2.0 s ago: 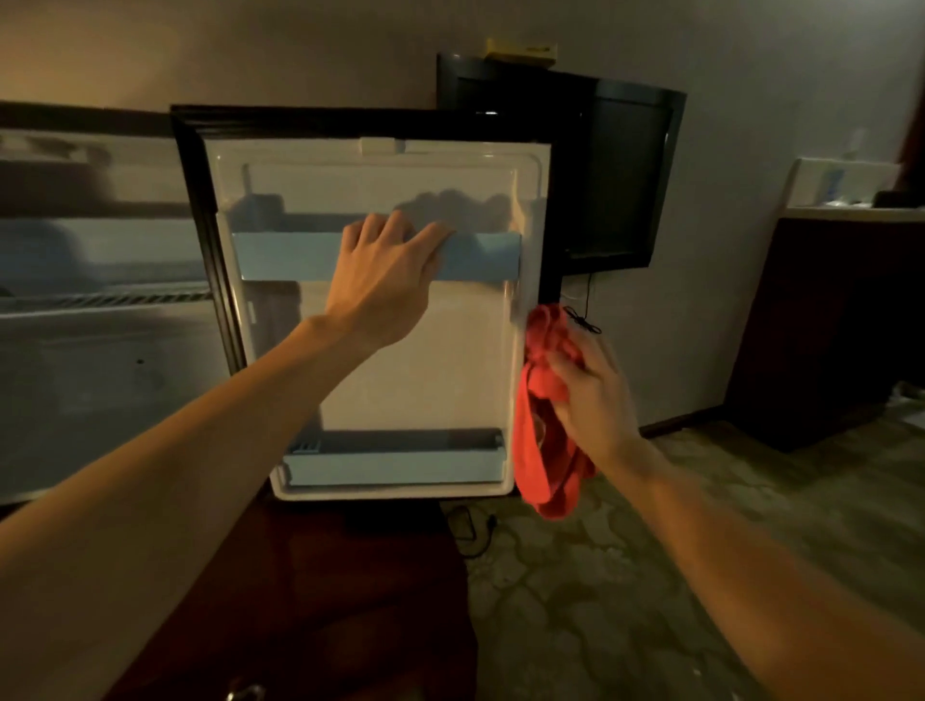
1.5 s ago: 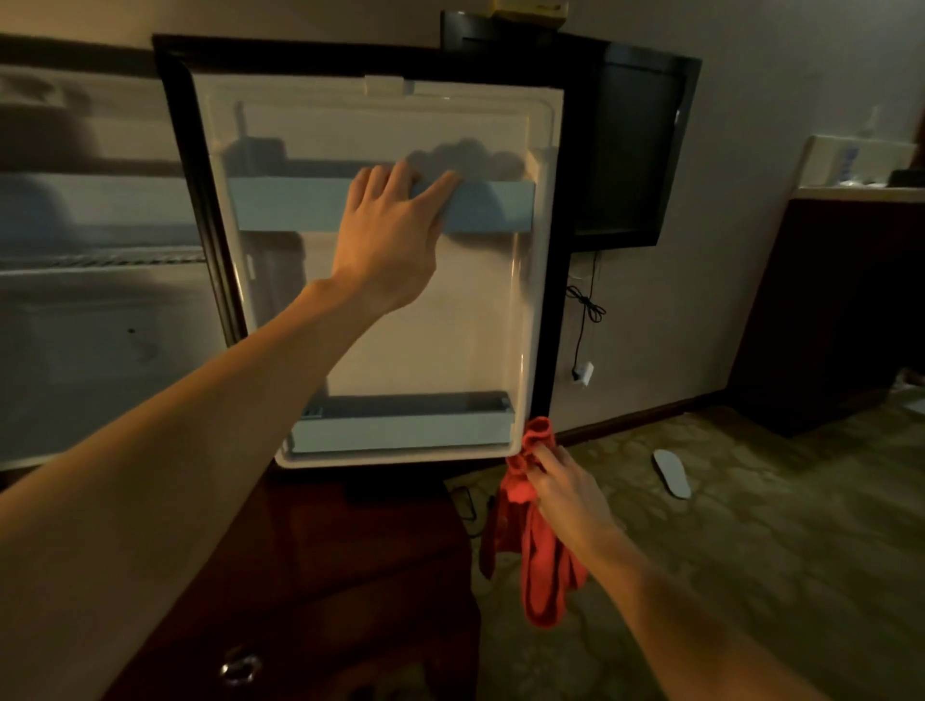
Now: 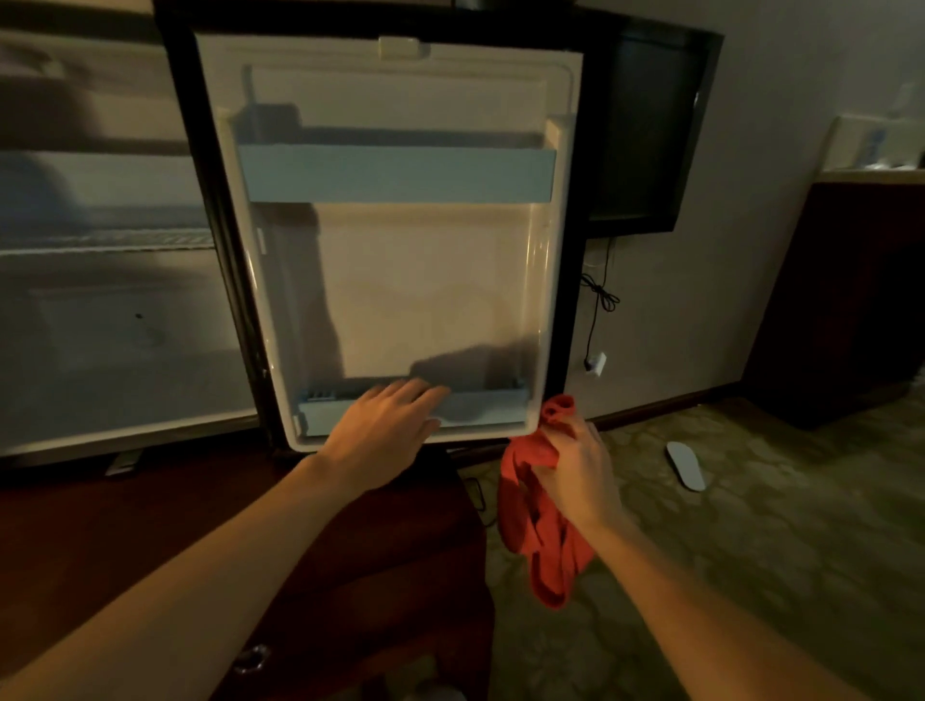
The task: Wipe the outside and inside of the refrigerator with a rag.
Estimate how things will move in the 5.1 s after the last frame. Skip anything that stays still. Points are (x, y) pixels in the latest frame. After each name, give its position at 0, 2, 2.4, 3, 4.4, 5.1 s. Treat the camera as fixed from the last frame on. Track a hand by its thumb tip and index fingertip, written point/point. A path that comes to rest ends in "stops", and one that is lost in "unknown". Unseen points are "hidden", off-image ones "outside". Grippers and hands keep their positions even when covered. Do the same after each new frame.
red rag: (541, 503) hidden (365, 484) (215, 418) (223, 349) outside

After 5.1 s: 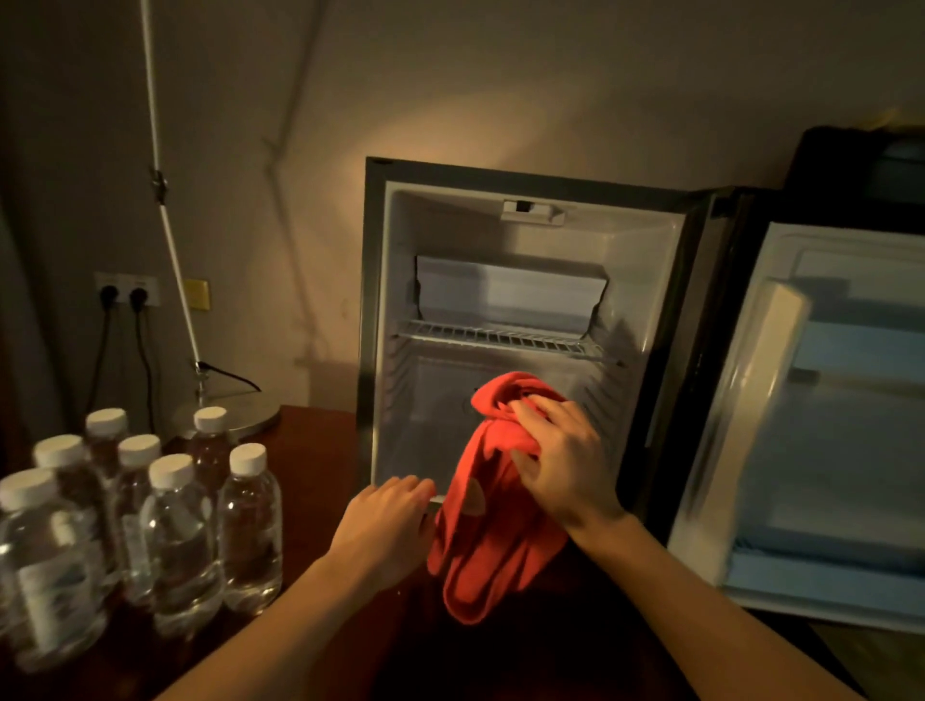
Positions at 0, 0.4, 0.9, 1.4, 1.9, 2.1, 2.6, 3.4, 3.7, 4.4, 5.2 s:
red rag: (494, 499) (528, 459) (637, 333) (581, 461) (605, 609) (624, 626) (581, 642) (386, 511) (378, 452) (373, 387) (424, 498)
left hand: (438, 512)/(432, 501) (476, 497)/(469, 479) (513, 484)/(511, 472) (503, 490)/(497, 470) (586, 571)/(585, 537) (603, 587)/(611, 551) (560, 612)/(556, 581) (335, 487)/(355, 472) (344, 433)/(350, 417) (362, 462)/(365, 452) (383, 518)/(389, 509)
right hand: (512, 450)/(515, 407) (547, 433)/(541, 374) (667, 290)/(670, 233) (598, 416)/(587, 395) (600, 558)/(619, 517) (642, 585)/(651, 538) outside/(613, 556) (390, 511)/(393, 457) (370, 452)/(385, 407) (384, 390)/(365, 356) (450, 526)/(450, 522)

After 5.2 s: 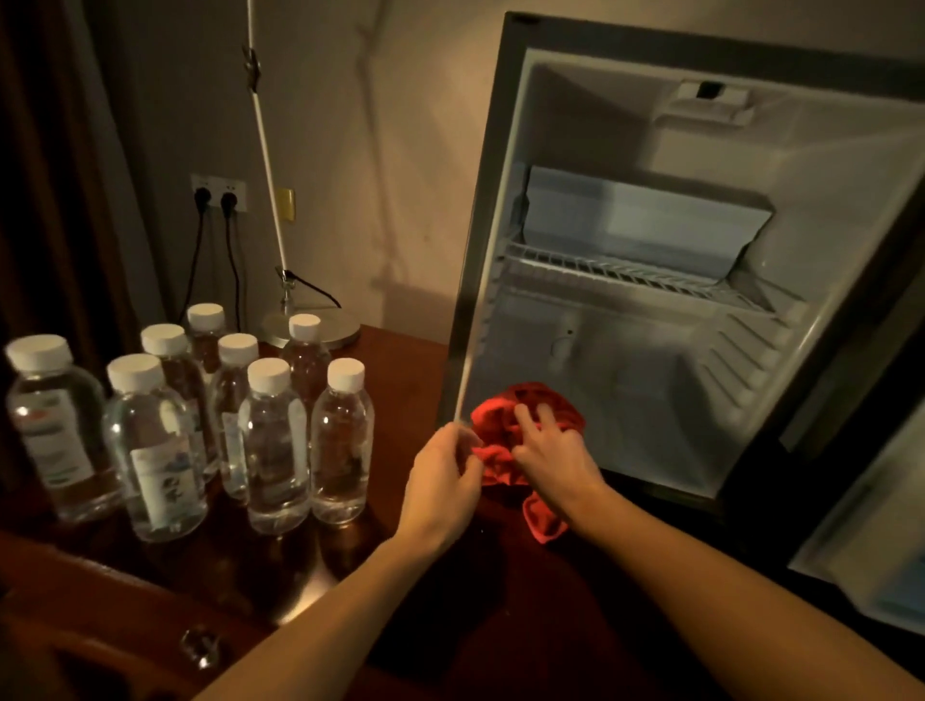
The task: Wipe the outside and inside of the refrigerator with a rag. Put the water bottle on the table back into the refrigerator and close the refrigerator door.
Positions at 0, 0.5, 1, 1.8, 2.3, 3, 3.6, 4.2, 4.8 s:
red rag: (513, 441) (629, 475) (643, 480) (642, 479) (628, 473) (858, 382) (904, 325) (834, 384) (528, 463)
left hand: (476, 457)/(483, 449) (508, 481)/(517, 472) (513, 481)/(522, 473) (548, 482)/(556, 477) (576, 492)/(586, 491) (707, 518)/(723, 515) (713, 494)/(728, 490) (687, 477)/(699, 470) (459, 450)/(456, 448)
right hand: (539, 475)/(539, 471) (651, 494)/(662, 497) (679, 537)/(684, 528) (660, 528)/(654, 499) (691, 540)/(693, 527) (918, 398)/(913, 366) outside (919, 369)/(900, 357) (567, 417)/(550, 405)

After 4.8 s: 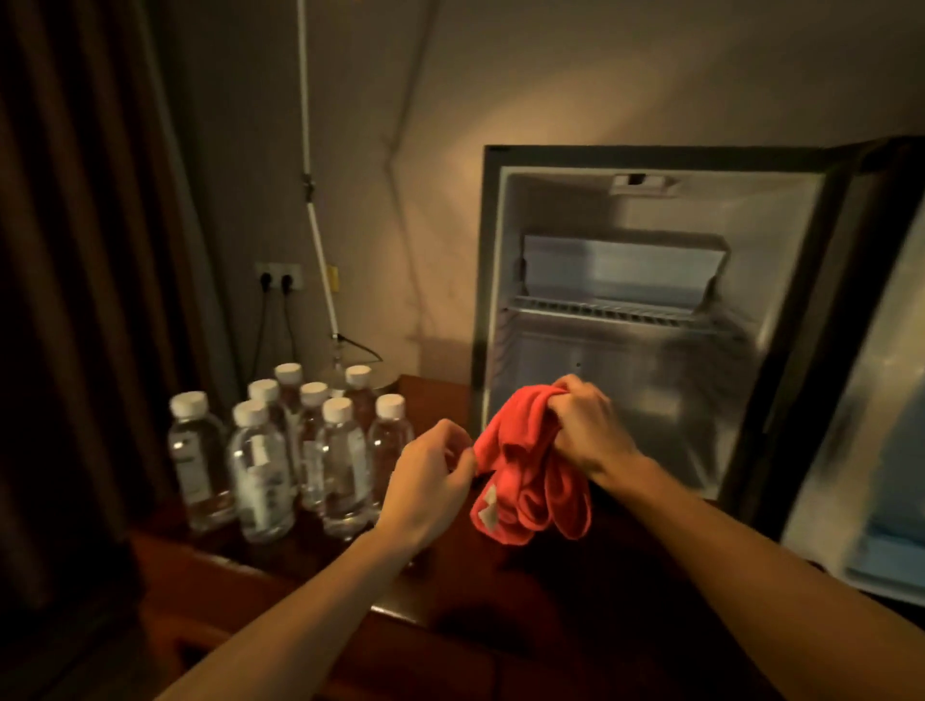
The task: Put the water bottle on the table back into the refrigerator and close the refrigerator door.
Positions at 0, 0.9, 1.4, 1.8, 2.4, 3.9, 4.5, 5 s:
red rag: (530, 465) (429, 439) (418, 430) stops
clear water bottle with white cap: (389, 451) (389, 451) (389, 451) (386, 463) (406, 472) (588, 388) (572, 370) (570, 371)
clear water bottle with white cap: (344, 470) (344, 470) (344, 470) (340, 459) (354, 467) (547, 379) (542, 359) (539, 353)
left hand: (471, 453)/(470, 452) (384, 440)/(385, 445) (353, 472)/(341, 464) (376, 457)/(323, 427) (383, 454)/(347, 432) (565, 376)/(546, 352) (556, 360)/(537, 344) (547, 393)/(527, 380)
right hand: (556, 426)/(545, 420) (434, 433)/(408, 411) (401, 462)/(409, 403) (383, 485)/(395, 432) (390, 479)/(412, 434) (573, 387)/(598, 371) (556, 365)/(580, 356) (564, 393)/(589, 374)

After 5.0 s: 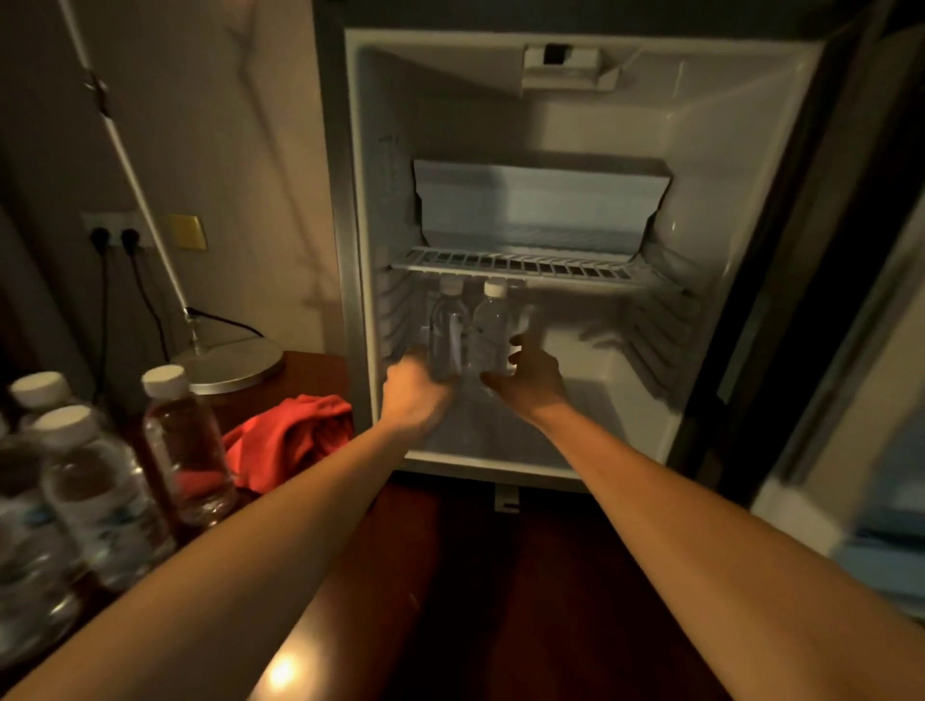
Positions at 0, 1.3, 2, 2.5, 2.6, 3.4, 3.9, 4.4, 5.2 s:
clear water bottle with white cap: (101, 502) (100, 501) (113, 516) (349, 462) (405, 438) (488, 357) (485, 354) stops
clear water bottle with white cap: (22, 578) outside (20, 566) (265, 495) (318, 469) (444, 360) (442, 354) stops
left hand: (457, 376)/(433, 358) outside (43, 560)/outside (296, 508)/(241, 455) (354, 478)/(300, 427) (468, 357)/(429, 329) (451, 378)/(427, 370) (328, 469)/(300, 440) (20, 527)/outside
right hand: (480, 373)/(511, 344) (31, 526)/(89, 437) (38, 533)/(113, 459) (310, 467)/(356, 404) (368, 437)/(414, 380) (468, 353)/(499, 319) (465, 384)/(500, 341) (369, 457)/(407, 406) (129, 487)/(210, 404)

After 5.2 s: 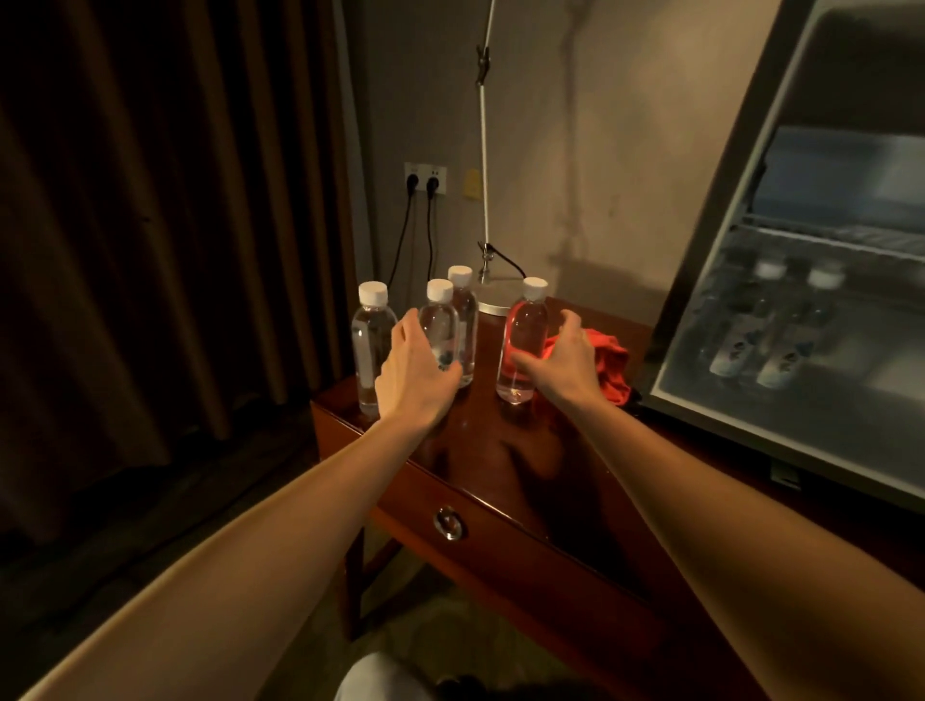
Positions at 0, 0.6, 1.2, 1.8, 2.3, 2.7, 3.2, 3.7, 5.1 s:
clear water bottle with white cap: (439, 332) (467, 344) (674, 366) (884, 380) (873, 337) (869, 334) (861, 344) stops
clear water bottle with white cap: (523, 343) (529, 352) (762, 395) outside outside outside outside outside hidden
clear water bottle with white cap: (374, 347) (374, 347) (374, 347) (374, 347) (374, 347) (374, 347) (374, 347) (374, 347) (404, 350)
clear water bottle with white cap: (462, 321) (462, 321) (462, 321) (462, 321) (462, 321) (462, 321) (462, 321) (462, 321) (477, 343)
left hand: (459, 359)/(415, 309) (474, 358)/(447, 323) (725, 360)/(666, 342) outside/(879, 354) (903, 348)/(849, 315) (888, 359)/(843, 334) (833, 398)/(799, 385) (625, 406)/(594, 380) (432, 360)/(392, 331)
right hand: (505, 356)/(556, 314) (512, 351)/(537, 329) (726, 384)/(773, 368) outside (916, 347)/outside (897, 358)/outside (850, 398)/(874, 386) (671, 422)/(703, 394) (464, 332)/(500, 318)

